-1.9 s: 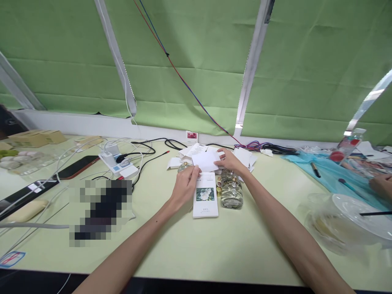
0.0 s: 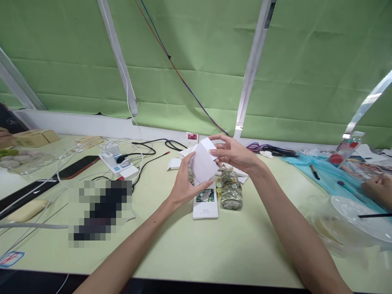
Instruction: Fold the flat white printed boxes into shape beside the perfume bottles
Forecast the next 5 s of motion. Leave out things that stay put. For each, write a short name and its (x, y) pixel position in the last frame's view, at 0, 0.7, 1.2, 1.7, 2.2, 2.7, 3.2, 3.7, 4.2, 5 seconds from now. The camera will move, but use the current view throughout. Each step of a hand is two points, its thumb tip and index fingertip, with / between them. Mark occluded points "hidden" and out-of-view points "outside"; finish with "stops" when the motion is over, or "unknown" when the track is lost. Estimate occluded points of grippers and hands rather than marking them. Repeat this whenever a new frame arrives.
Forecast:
plain white cardboard box: (204, 162) (198, 161) (195, 159) (196, 160) (197, 161) (197, 162) (198, 162) (199, 163) (201, 160) (206, 160)
left hand: (210, 181)/(195, 152) (206, 172)/(194, 153) (200, 165)/(197, 156) (197, 166)/(200, 157) (199, 168)/(201, 157) (201, 167)/(201, 156) (203, 168)/(203, 158) (205, 168)/(204, 160) (196, 164)/(197, 153) (204, 175)/(205, 158)
right hand: (209, 153)/(208, 141) (207, 145)/(207, 139) (201, 156)/(200, 142) (199, 156)/(201, 149) (197, 157)/(201, 149) (196, 158)/(203, 150) (196, 158)/(203, 150) (197, 153)/(199, 155) (202, 147)/(208, 154) (207, 146)/(209, 155)

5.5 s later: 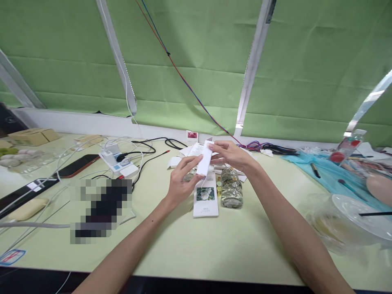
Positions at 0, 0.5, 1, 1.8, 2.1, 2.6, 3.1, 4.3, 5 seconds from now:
plain white cardboard box: (205, 158) (205, 158) (205, 159) (203, 159) (199, 162) (197, 165) (196, 164) (194, 166) (193, 166)
left hand: (203, 173)/(204, 156) (203, 173)/(204, 157) (203, 173)/(204, 156) (202, 170)/(196, 150) (205, 175)/(194, 149) (207, 177)/(196, 151) stops
right hand: (207, 145)/(208, 153) (206, 144)/(206, 153) (207, 145)/(208, 153) (205, 148)/(208, 155) (197, 156)/(201, 157) (196, 161)/(193, 159) (198, 152)/(197, 148) (192, 160)/(189, 149) (191, 161)/(183, 147)

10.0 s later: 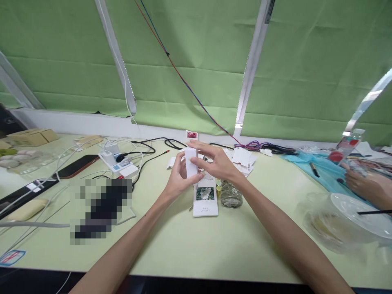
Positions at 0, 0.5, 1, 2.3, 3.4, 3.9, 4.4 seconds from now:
plain white cardboard box: (192, 163) (192, 163) (192, 163) (178, 158) (179, 161) (180, 161) (183, 157)
left hand: (204, 173)/(193, 153) (205, 176)/(193, 155) (205, 175)/(194, 154) (187, 157)/(184, 149) (184, 157)/(187, 156) (184, 158)/(186, 157) (180, 152)/(191, 153)
right hand: (190, 160)/(183, 144) (191, 161)/(184, 147) (191, 161)/(184, 147) (189, 159)/(186, 139) (184, 171)/(179, 159) (183, 172)/(180, 160) (186, 167)/(183, 154)

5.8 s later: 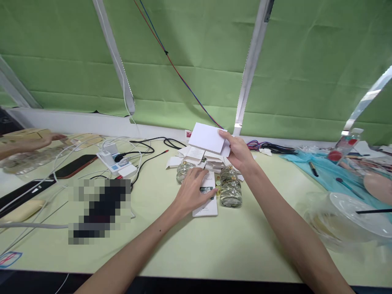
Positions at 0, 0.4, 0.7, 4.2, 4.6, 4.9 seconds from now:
plain white cardboard box: (208, 139) (207, 139) (207, 140) (198, 159) (200, 157) (203, 155)
white box with flower print: (206, 197) (206, 197) (206, 196) hidden (178, 164) (179, 162)
right hand: (217, 131)/(216, 134) (215, 131)/(215, 136) (215, 131)/(215, 137) (200, 152)/(202, 156) (200, 148)/(202, 153) (203, 145)/(205, 150)

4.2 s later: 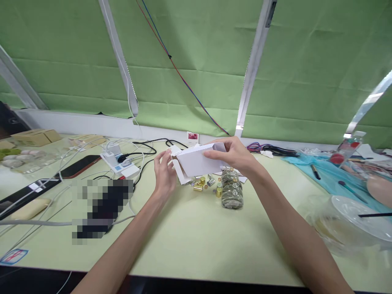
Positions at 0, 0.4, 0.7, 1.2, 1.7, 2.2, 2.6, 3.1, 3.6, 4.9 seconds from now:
plain white cardboard box: (201, 160) (203, 158) (205, 157) (208, 154) (210, 154) (218, 150) (222, 149) (224, 148) (224, 149) (227, 153)
white box with flower print: hidden (180, 165) (182, 163) (184, 160) (183, 157) (188, 155) (190, 155) (193, 154) (196, 155) (201, 163)
right hand: (203, 153)/(205, 157) (203, 149)/(205, 154) (206, 146)/(208, 152) (207, 146)/(209, 149) (205, 149)/(208, 151) (216, 143)/(216, 146) (219, 141)/(220, 146) (221, 137)/(222, 144) (220, 140)/(225, 145) (217, 147)/(221, 150)

